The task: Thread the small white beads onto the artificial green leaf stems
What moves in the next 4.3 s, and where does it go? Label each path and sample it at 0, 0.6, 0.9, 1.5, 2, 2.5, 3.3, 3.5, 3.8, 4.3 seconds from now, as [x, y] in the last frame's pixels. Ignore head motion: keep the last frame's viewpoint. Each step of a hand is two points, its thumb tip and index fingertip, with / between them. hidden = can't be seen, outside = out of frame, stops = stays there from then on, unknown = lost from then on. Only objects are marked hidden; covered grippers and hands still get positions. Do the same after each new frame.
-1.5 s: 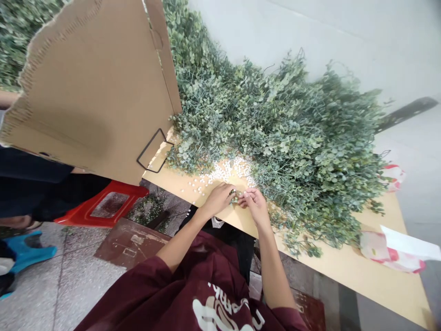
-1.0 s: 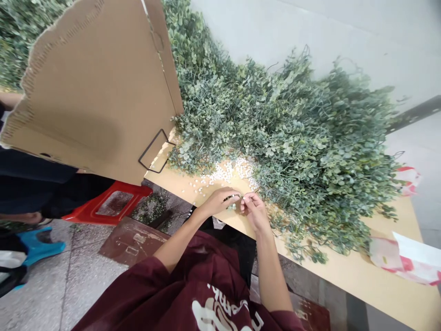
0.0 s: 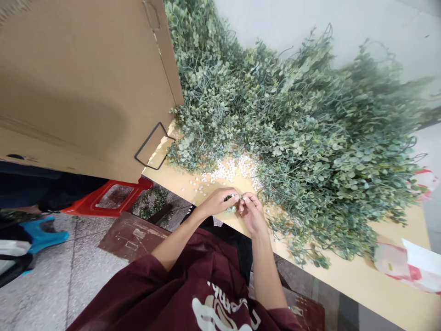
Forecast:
green artificial leaf sprig: [233, 203] [234, 204] [233, 204] [234, 204] [234, 205] [230, 204] [223, 189] [228, 191] [232, 194] [232, 207]
left hand: [240, 197]/[239, 205] [241, 198]/[239, 206] [241, 199]/[239, 206] [240, 197]/[238, 204] [240, 197]/[238, 205] [238, 194]/[236, 201] [222, 188]/[222, 171] [231, 195]/[226, 172] [237, 198]/[230, 174] [227, 186]/[230, 182]
right hand: [245, 198]/[244, 199] [245, 198]/[244, 198] [244, 198]/[243, 199] [242, 198]/[241, 200] [242, 197]/[241, 198] [242, 197]/[237, 194] [241, 188]/[242, 187] [241, 205]/[239, 189] [240, 211]/[235, 201] [239, 213]/[233, 206]

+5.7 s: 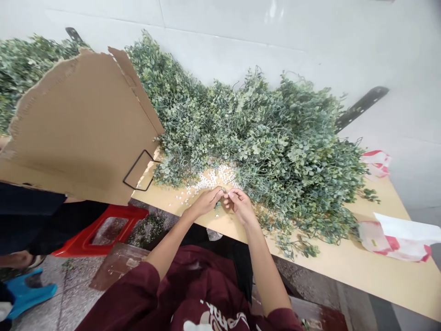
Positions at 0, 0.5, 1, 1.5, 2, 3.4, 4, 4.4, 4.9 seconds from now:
green artificial leaf sprig: [285, 245] [285, 245] [285, 245] [285, 245] [285, 245] [285, 245] [285, 245] [287, 247] [394, 269]
left hand: [223, 194]/[222, 198] [223, 191]/[221, 197] [222, 192]/[220, 197] [223, 192]/[221, 198] [223, 192]/[222, 197] [160, 219]/[162, 211] [173, 216]/[175, 210] [183, 220]/[186, 215] [185, 223]/[188, 217]
right hand: [230, 194]/[230, 194] [227, 188]/[227, 189] [226, 188]/[227, 190] [227, 188]/[227, 191] [225, 188]/[226, 192] [227, 196]/[224, 189] [291, 239]/[294, 244] [286, 255]/[288, 251] [362, 262]/[360, 258]

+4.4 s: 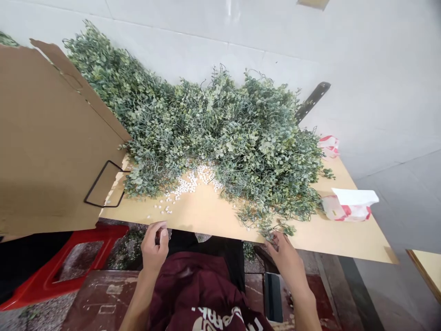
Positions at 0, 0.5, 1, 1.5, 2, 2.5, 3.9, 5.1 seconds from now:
green artificial leaf sprig: [269, 233] [346, 233] [207, 234] [178, 217] [190, 210] [206, 215] [204, 220] [206, 219]
left hand: [164, 230]/[166, 225] [166, 234]/[169, 227] [201, 233]/[210, 229] [171, 210]/[178, 206] [185, 203]/[195, 201] [204, 207]/[208, 216] [204, 211]/[207, 222] [206, 208]/[205, 219]
right hand: [268, 240]/[270, 236] [324, 233]/[323, 230] [211, 243]/[209, 252] [199, 204]/[196, 199] [196, 194]/[197, 197] [209, 204]/[208, 206] [207, 210]/[209, 212] [208, 208]/[210, 207]

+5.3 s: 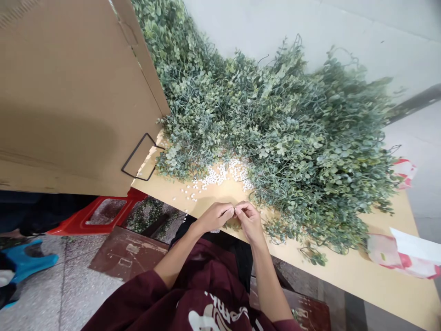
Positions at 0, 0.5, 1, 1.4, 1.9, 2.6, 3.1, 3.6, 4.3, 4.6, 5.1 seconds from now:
green artificial leaf sprig: [232, 220] [223, 207] [221, 204] [222, 207] [219, 209] [227, 208] [232, 210] [231, 208] [229, 210] stops
left hand: [235, 210]/[229, 219] [223, 199]/[224, 207] [226, 206]/[223, 202] [222, 204]/[221, 199] [220, 202]/[216, 195] [227, 205]/[226, 196] [235, 209]/[233, 205] [233, 208]/[235, 203] [233, 208]/[232, 210] stops
right hand: [236, 209]/[236, 211] [229, 187]/[227, 182] [233, 188]/[231, 190] [238, 207]/[234, 207] [230, 229]/[223, 232] [234, 213]/[234, 212] [239, 209]/[236, 212] [245, 206]/[242, 204] [241, 205]/[238, 211] stops

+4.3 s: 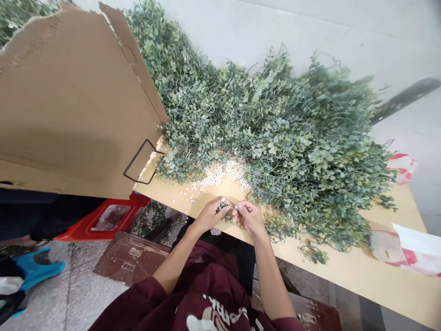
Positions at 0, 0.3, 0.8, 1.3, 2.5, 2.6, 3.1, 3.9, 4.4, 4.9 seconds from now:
green artificial leaf sprig: [226, 209] [225, 210] [225, 210] [225, 209] [224, 204] [226, 202] [234, 186] [233, 193] [229, 192] [229, 192]
left hand: [229, 207]/[230, 209] [229, 208]/[229, 209] [229, 208]/[229, 210] [229, 208]/[228, 211] [227, 201]/[226, 205] [228, 197]/[227, 201] [235, 186]/[234, 182] [231, 196]/[238, 194] [234, 193]/[235, 196] [234, 192]/[234, 196]
right hand: [237, 204]/[235, 210] [236, 205]/[234, 212] [236, 205]/[235, 211] [234, 206]/[233, 212] [232, 201]/[230, 203] [235, 198]/[231, 201] [239, 188]/[240, 189] [242, 189]/[242, 192] [242, 190]/[239, 188] [247, 189]/[245, 191]

